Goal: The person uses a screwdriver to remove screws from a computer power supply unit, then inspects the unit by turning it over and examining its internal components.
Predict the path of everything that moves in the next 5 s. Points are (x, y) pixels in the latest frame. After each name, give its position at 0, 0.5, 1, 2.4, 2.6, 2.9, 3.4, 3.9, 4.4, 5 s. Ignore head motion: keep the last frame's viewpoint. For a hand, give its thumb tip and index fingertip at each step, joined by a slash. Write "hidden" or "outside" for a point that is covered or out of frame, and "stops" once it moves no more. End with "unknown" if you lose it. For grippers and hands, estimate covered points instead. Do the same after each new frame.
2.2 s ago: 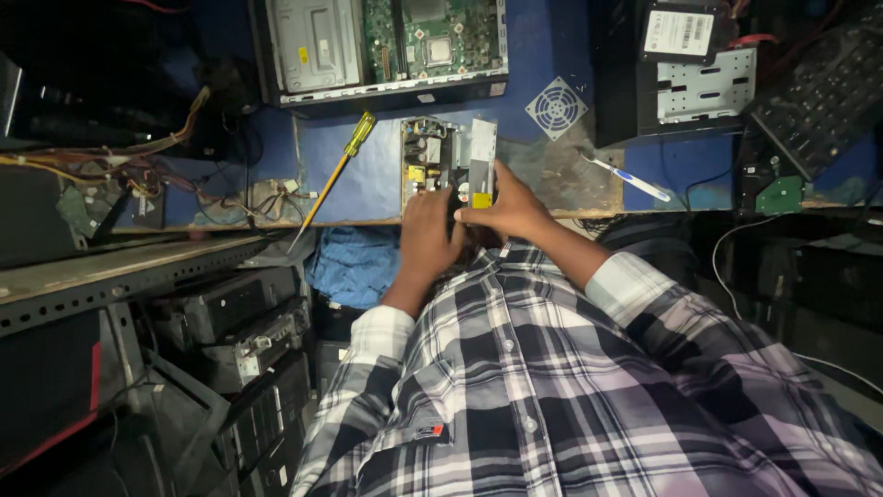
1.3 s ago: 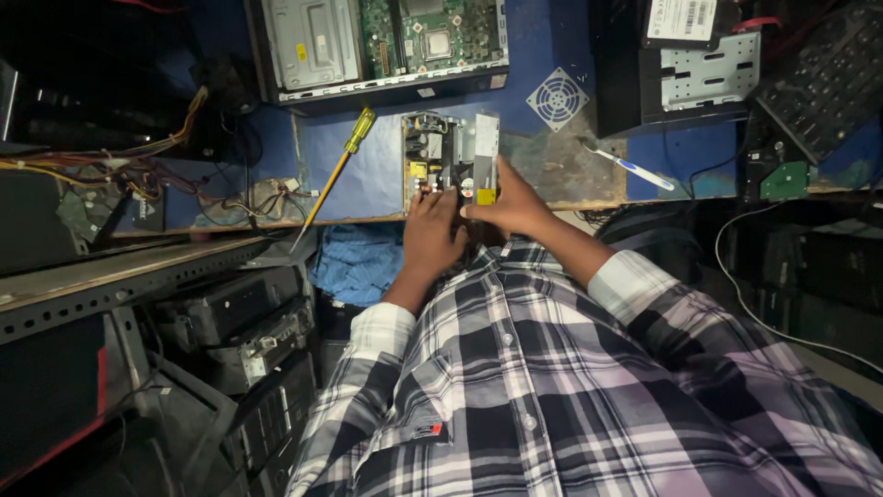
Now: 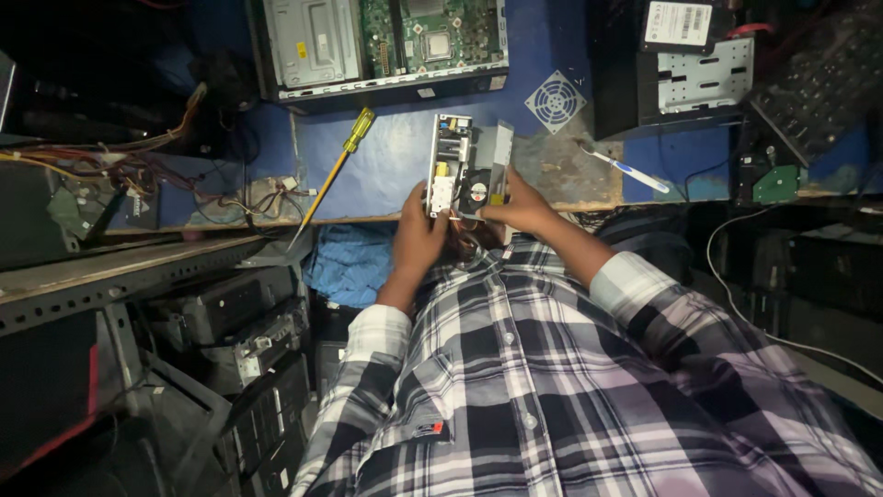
gray metal power supply unit with fan: (468, 168) (469, 171) (466, 167) (465, 164) (465, 165) (462, 166) (459, 170) (462, 169) (458, 160) (445, 166)
left hand: (444, 212)/(420, 182) (447, 218)/(438, 183) (490, 208)/(479, 181) (458, 204)/(435, 170) (456, 203)/(437, 168) (452, 206)/(425, 162) (449, 197)/(439, 169) (446, 193)/(440, 171) (476, 200)/(430, 161) (428, 197)/(425, 169)
right hand: (483, 213)/(497, 159) (497, 216)/(493, 175) (490, 210)/(489, 172) (468, 215)/(491, 170) (468, 217)/(493, 172) (460, 211)/(490, 178) (455, 207)/(483, 173) (457, 204)/(478, 165) (492, 197)/(478, 167) (477, 186)/(491, 155)

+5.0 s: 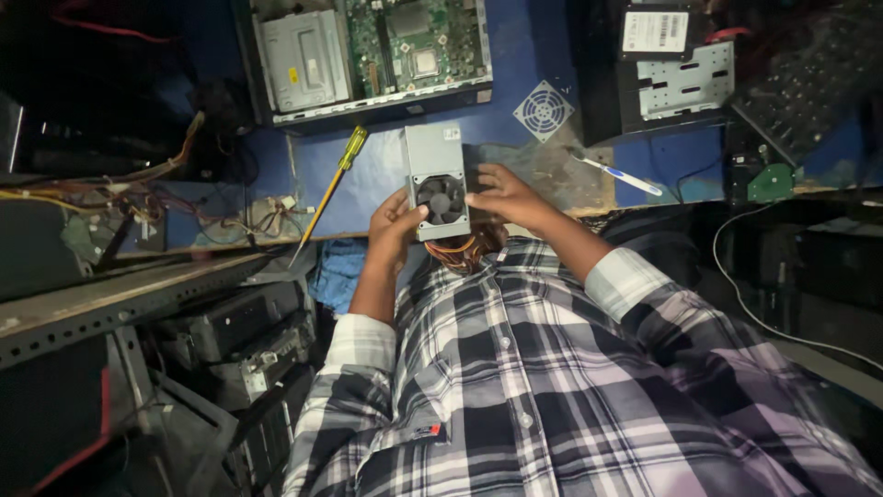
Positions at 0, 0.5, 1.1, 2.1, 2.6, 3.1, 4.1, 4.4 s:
left hand: (423, 211)/(420, 185) (429, 210)/(432, 187) (433, 205)/(432, 184) (448, 217)/(427, 181) (448, 227)/(429, 183) (453, 227)/(419, 182) (459, 232)/(425, 190) (419, 221)/(427, 186)
right hand: (471, 199)/(484, 168) (463, 202)/(460, 193) (470, 188)/(468, 193) (470, 187)/(480, 206) (465, 188)/(473, 207) (471, 182)/(465, 186) (470, 186)/(458, 182) (481, 180)/(450, 189)

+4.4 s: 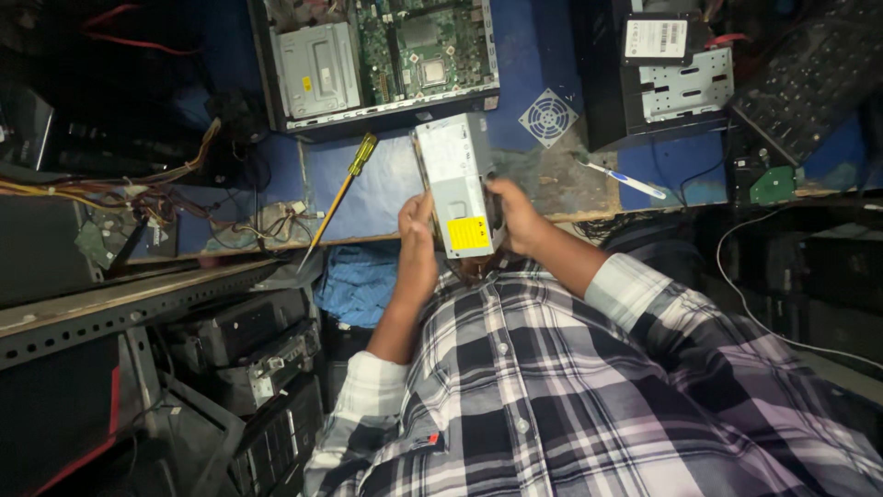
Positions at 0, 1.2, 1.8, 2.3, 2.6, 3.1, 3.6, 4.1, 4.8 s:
gray metal power supply unit with fan: (457, 185) (436, 137) (425, 125) (445, 159) (442, 163) (439, 163) (441, 163) stops
left hand: (423, 222)/(431, 188) (433, 174)/(410, 133) (430, 177)/(415, 129) (429, 181)/(419, 153) (431, 190)/(422, 163) (427, 191)/(420, 167) (428, 191)/(420, 166) (431, 195)/(424, 168) (437, 194)/(425, 169)
right hand: (485, 183)/(454, 192) (466, 143)/(450, 150) (421, 176)/(450, 100) (495, 187)/(497, 147) (478, 203)/(476, 148) (466, 201)/(453, 156) (463, 208)/(455, 161) (469, 202)/(457, 162) (471, 206)/(462, 158)

